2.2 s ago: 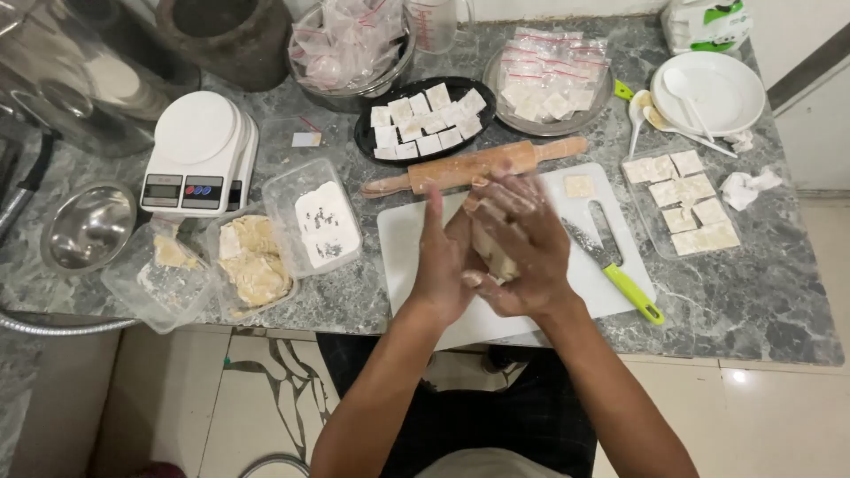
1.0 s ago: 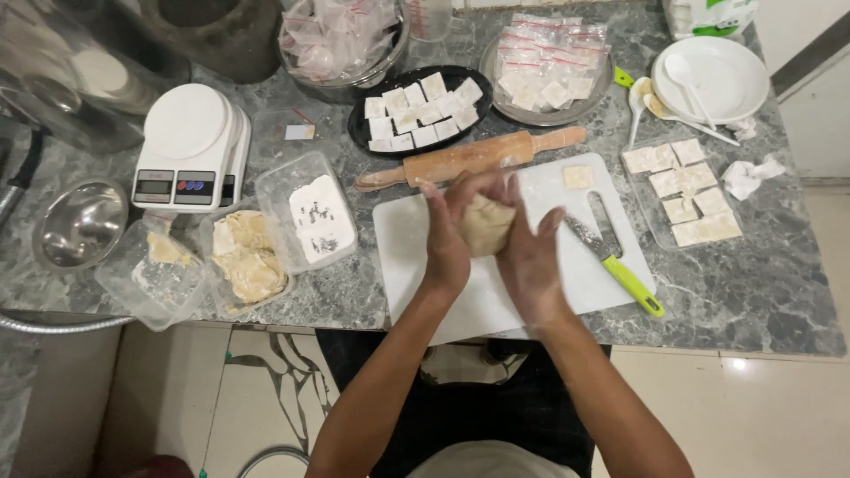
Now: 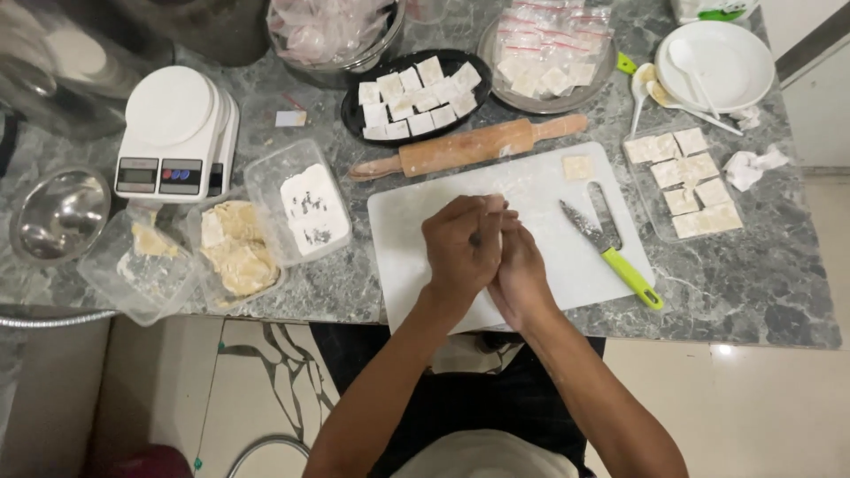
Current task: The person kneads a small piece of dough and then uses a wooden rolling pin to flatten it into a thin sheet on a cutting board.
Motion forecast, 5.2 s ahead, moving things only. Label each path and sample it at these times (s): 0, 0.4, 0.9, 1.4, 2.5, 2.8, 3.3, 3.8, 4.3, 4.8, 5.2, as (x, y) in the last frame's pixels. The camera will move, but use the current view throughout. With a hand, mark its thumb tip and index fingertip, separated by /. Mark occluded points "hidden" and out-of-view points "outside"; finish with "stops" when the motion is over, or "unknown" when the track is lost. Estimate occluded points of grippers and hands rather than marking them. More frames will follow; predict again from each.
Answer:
lump of dough: (509, 230) (509, 237) (456, 217) (532, 214) (483, 240) (474, 238) (472, 243) (471, 245) (468, 246) (460, 247) (479, 251)
wooden rolling pin: (466, 147) (466, 147) (466, 147) (466, 147) (466, 147) (466, 147) (466, 147) (466, 147) (463, 149) (475, 147) (532, 139)
green-handled knife: (611, 255) (611, 255) (611, 255) (611, 255) (611, 255) (610, 252) (654, 250) stops
white plastic cutting board: (509, 239) (509, 239) (509, 239) (509, 239) (509, 239) (509, 239) (509, 239) (509, 239) (499, 239) (487, 244) (506, 248)
left hand: (504, 207)/(513, 226) (539, 288)/(556, 193) (395, 170)/(473, 169) (419, 192)/(466, 182) (508, 235)/(506, 210) (503, 256)/(477, 195) (485, 265)/(471, 211) (481, 265)/(470, 217) (473, 269)/(470, 217) (461, 267)/(468, 218) (476, 271)/(493, 227)
right hand: (502, 217)/(474, 226) (521, 204)/(490, 202) (544, 222)/(502, 183) (561, 160)/(526, 185) (590, 187)/(592, 169) (613, 267)/(630, 248) (661, 261)/(668, 253) (621, 203)/(628, 183) (489, 158)/(489, 125) (505, 160)/(510, 118) (580, 170)/(594, 121)

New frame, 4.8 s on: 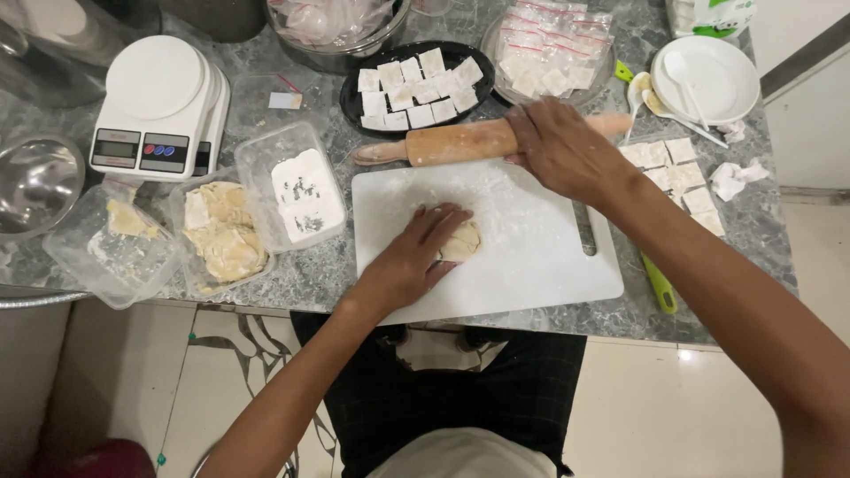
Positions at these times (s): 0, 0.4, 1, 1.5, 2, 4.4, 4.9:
lump of dough: (460, 240) (478, 246) (483, 233) (481, 228) (518, 221) (501, 215) (501, 215)
wooden rolling pin: (481, 141) (544, 134) (646, 150) (550, 207) (585, 189) (796, 197) (745, 202)
clear plastic tub of flour: (291, 187) (291, 187) (291, 187) (291, 187) (291, 187) hidden (634, 13)
white plastic cutting board: (486, 239) (503, 244) stops
left hand: (458, 261)/(469, 212) (473, 266)/(493, 222) (498, 259)/(489, 197) (454, 243)/(442, 211) (514, 244)/(522, 190) unknown
right hand: (507, 156)/(514, 115) (583, 169)/(599, 122) (669, 211)/(690, 185) (581, 251)/(602, 212) (610, 230)/(635, 206) (778, 254)/(811, 243) (743, 262)/(769, 257)

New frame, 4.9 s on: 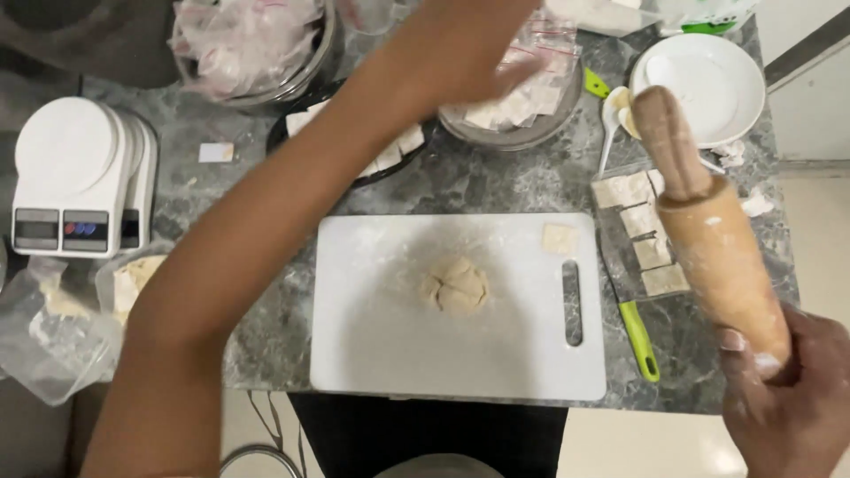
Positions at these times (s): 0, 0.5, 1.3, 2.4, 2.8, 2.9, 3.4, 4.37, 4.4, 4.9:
wooden rolling pin: (725, 276) (467, 308) (463, 297) (458, 309) stops
left hand: (522, 92)/(537, 19) (399, 278)/(379, 267) (372, 271)/(353, 299) (367, 282)/(356, 312) (367, 281)/(356, 308) (367, 280)/(357, 308) (354, 260)/(332, 299) (366, 250)/(359, 277) stops
right hand: (730, 332)/(763, 322) (505, 335)/(528, 286) (558, 278)/(597, 332) (550, 292)/(586, 344) (549, 295)/(577, 337) (548, 294)/(578, 338) (555, 270)/(570, 314) (561, 267)/(575, 305) stops

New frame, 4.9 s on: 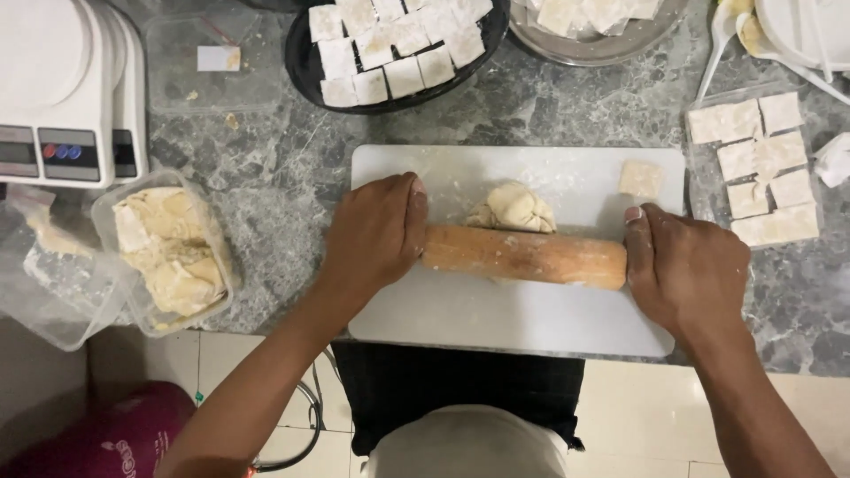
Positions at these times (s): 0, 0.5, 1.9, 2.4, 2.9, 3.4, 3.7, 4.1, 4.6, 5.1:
wooden rolling pin: (523, 256) (518, 272) (517, 265) (544, 227) (523, 279) (523, 227) (524, 225) (521, 246) (512, 283) (508, 318)
left hand: (419, 190)/(409, 219) (407, 221)/(413, 218) (396, 226)/(407, 211) (398, 175)/(407, 155) (399, 234)/(417, 221) (408, 182)/(422, 159) (415, 166)/(429, 154) (397, 196)/(418, 161) (389, 247)/(411, 206) (387, 290)/(395, 243)
right hand: (641, 217)/(653, 256) (647, 240)/(644, 219) (634, 253)/(650, 277) (674, 195)/(694, 254) (648, 258)/(675, 307) (643, 203)/(661, 242) (634, 184)/(657, 250) (644, 217)/(652, 254) (638, 282)/(632, 287) (618, 335)/(630, 324)

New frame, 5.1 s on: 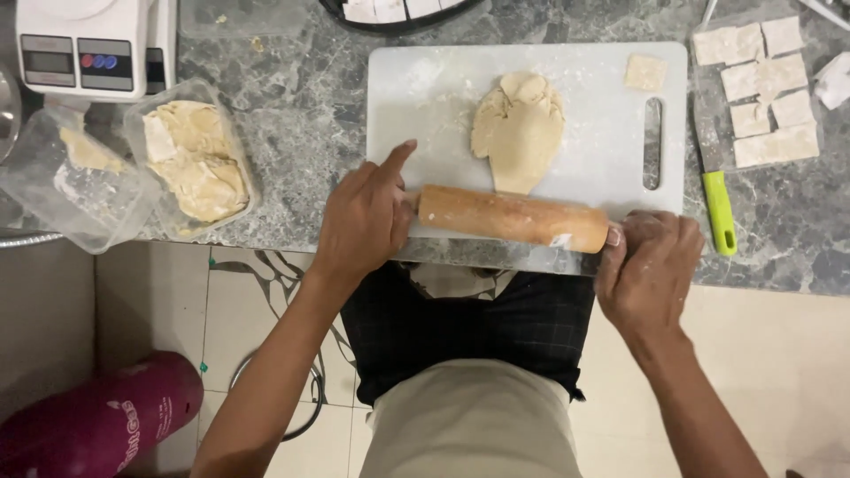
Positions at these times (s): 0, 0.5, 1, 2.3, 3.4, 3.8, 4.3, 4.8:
wooden rolling pin: (513, 219) (530, 132) (523, 140) (520, 155) (505, 228) (517, 193) (509, 139) (512, 139)
left hand: (398, 193)/(406, 143) (402, 79)/(411, 16) (416, 68)/(423, 24) (405, 95)/(419, 65) (390, 204)/(404, 168) (381, 168)/(391, 134) (395, 113)/(400, 79) (409, 67)/(417, 41)
right hand: (618, 232)/(630, 226) (653, 107)/(669, 158) (623, 109)/(648, 153) (634, 105)/(641, 150) (613, 235)/(611, 241) (645, 180)/(645, 199) (620, 125)/(634, 148) (620, 78)/(604, 133)

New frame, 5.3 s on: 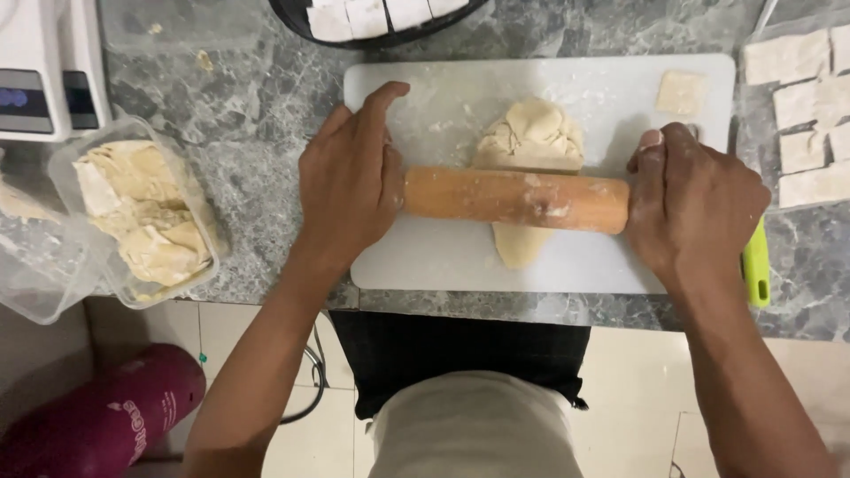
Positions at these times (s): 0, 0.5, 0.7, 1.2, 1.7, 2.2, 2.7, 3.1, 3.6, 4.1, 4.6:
wooden rolling pin: (515, 199) (509, 244) (505, 273) (514, 247) (507, 187) (503, 200) (493, 247) (486, 295) (522, 195) (508, 224) (500, 261)
left hand: (381, 139)/(404, 89) (372, 206)/(397, 160) (369, 245)/(393, 203) (365, 217)/(371, 163) (376, 129)/(373, 60) (381, 109)/(399, 84) (360, 187)/(383, 166) (361, 263)/(362, 257) (371, 150)/(373, 165) (361, 196)/(382, 169) (355, 245)/(360, 194)
right hand: (658, 146)/(648, 179) (644, 230)/(639, 223) (630, 272)/(628, 257) (652, 245)/(655, 248) (646, 159)/(662, 198) (630, 140)/(653, 178) (625, 223)/(623, 228) (614, 294)/(615, 304) (662, 166)/(667, 224) (633, 230)/(636, 229) (618, 285)/(627, 258)

